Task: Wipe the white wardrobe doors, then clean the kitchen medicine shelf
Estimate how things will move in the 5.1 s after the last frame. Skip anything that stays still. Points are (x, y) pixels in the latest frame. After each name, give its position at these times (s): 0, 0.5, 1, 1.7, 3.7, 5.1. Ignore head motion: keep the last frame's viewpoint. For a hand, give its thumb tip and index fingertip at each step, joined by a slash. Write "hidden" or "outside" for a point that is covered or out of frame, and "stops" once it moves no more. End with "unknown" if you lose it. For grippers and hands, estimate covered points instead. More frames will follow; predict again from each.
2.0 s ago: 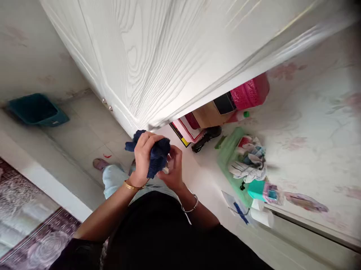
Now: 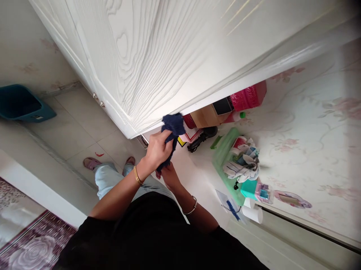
navy blue cloth: (173, 129) (176, 126) hidden (160, 129) (249, 102) (60, 29)
right hand: (153, 162)/(160, 169) (148, 169)/(151, 172) (145, 178)/(140, 174) (150, 173)/(146, 171) (189, 126)/(226, 111) (88, 85)/(83, 34)

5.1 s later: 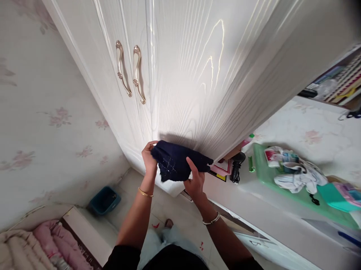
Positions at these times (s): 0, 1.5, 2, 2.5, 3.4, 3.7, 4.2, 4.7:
navy blue cloth: (177, 160) (169, 135) (168, 134) (175, 93) (167, 124) (169, 116) (171, 115) (175, 105)
left hand: (157, 148)/(159, 142) (162, 131)/(157, 116) (163, 130)/(158, 115) (164, 94)/(151, 72) (162, 122)/(154, 105) (161, 116)/(153, 98) (164, 115)/(157, 96) (164, 106)/(160, 86)
right hand: (187, 171)/(184, 159) (164, 140)/(161, 129) (164, 140)/(162, 129) (166, 112)/(164, 94) (160, 133)/(160, 120) (161, 128)/(160, 114) (164, 126)/(161, 113) (165, 119)/(163, 105)

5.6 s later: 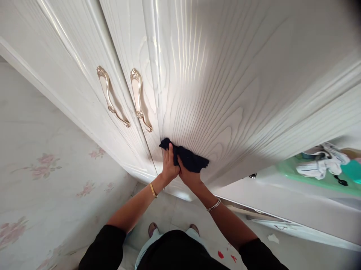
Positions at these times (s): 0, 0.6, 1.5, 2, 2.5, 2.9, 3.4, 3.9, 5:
navy blue cloth: (186, 157) (200, 156) (208, 164) hidden (280, 99) hidden hidden hidden hidden
left hand: (176, 157)/(169, 143) (191, 158)/(193, 144) (197, 162)/(201, 143) unknown
right hand: (177, 163)/(175, 154) (186, 160)/(188, 149) (197, 167)/(196, 156) unknown

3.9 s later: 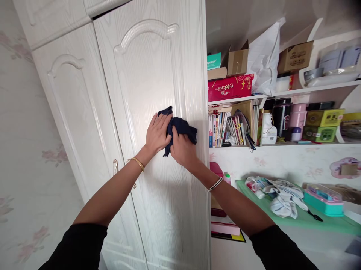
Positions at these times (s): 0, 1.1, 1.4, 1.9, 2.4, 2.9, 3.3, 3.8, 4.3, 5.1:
navy blue cloth: (178, 127) (176, 131) (170, 126) (169, 124) (168, 124) (169, 127) (168, 122) (172, 146) (175, 148) (180, 144)
left hand: (171, 134)/(172, 119) (170, 141)/(166, 127) (166, 132)/(160, 119) (166, 136)/(161, 122) (166, 137)/(162, 123) (165, 138)/(162, 124) (165, 138)/(162, 124) (158, 139)/(164, 128) (163, 123)/(164, 122) (168, 118)/(165, 121)
right hand: (174, 145)/(172, 129) (173, 145)/(169, 132) (170, 136)/(168, 130) (167, 133)/(166, 125) (167, 132)/(165, 123) (167, 135)/(166, 123) (166, 135)/(166, 122) (176, 155)/(174, 141) (184, 153)/(178, 135) (187, 156)/(183, 139)

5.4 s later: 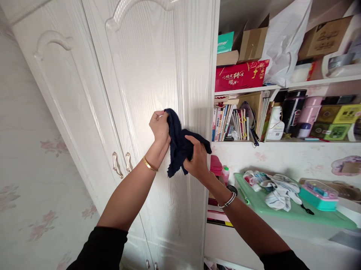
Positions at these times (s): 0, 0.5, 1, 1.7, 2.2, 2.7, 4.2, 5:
navy blue cloth: (180, 143) (181, 141) (179, 145) (179, 86) (161, 194) (144, 163) (137, 182) (132, 179)
left hand: (168, 113)/(165, 118) (166, 114)/(163, 117) (167, 112)/(164, 116) (167, 128)/(163, 132) (154, 209)/(151, 209) (149, 191)/(142, 180) (121, 185)/(128, 175) (122, 183)/(128, 172)
right hand: (187, 153)/(185, 137) (186, 155)/(184, 138) (186, 155)/(183, 138) (167, 95)/(169, 80) unknown

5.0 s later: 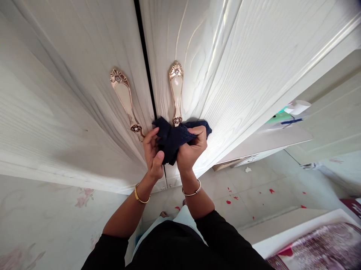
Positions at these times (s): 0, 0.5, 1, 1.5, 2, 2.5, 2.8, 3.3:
navy blue cloth: (177, 139) (178, 135) (176, 139) (176, 132) (174, 136) (180, 107) (180, 119) (179, 129)
left hand: (162, 153)/(157, 130) (164, 153)/(156, 131) (168, 154)/(157, 130) (168, 155)/(156, 130) (169, 157)/(157, 131) (181, 152)/(163, 117) (185, 153)/(166, 123) (182, 148)/(183, 131)
right hand: (182, 131)/(185, 135) (182, 117)/(186, 120) (185, 127)/(190, 132) (183, 116)/(188, 125) (183, 122)/(188, 130) (190, 82)/(197, 92) (189, 94)/(194, 104) (186, 110)/(191, 122)

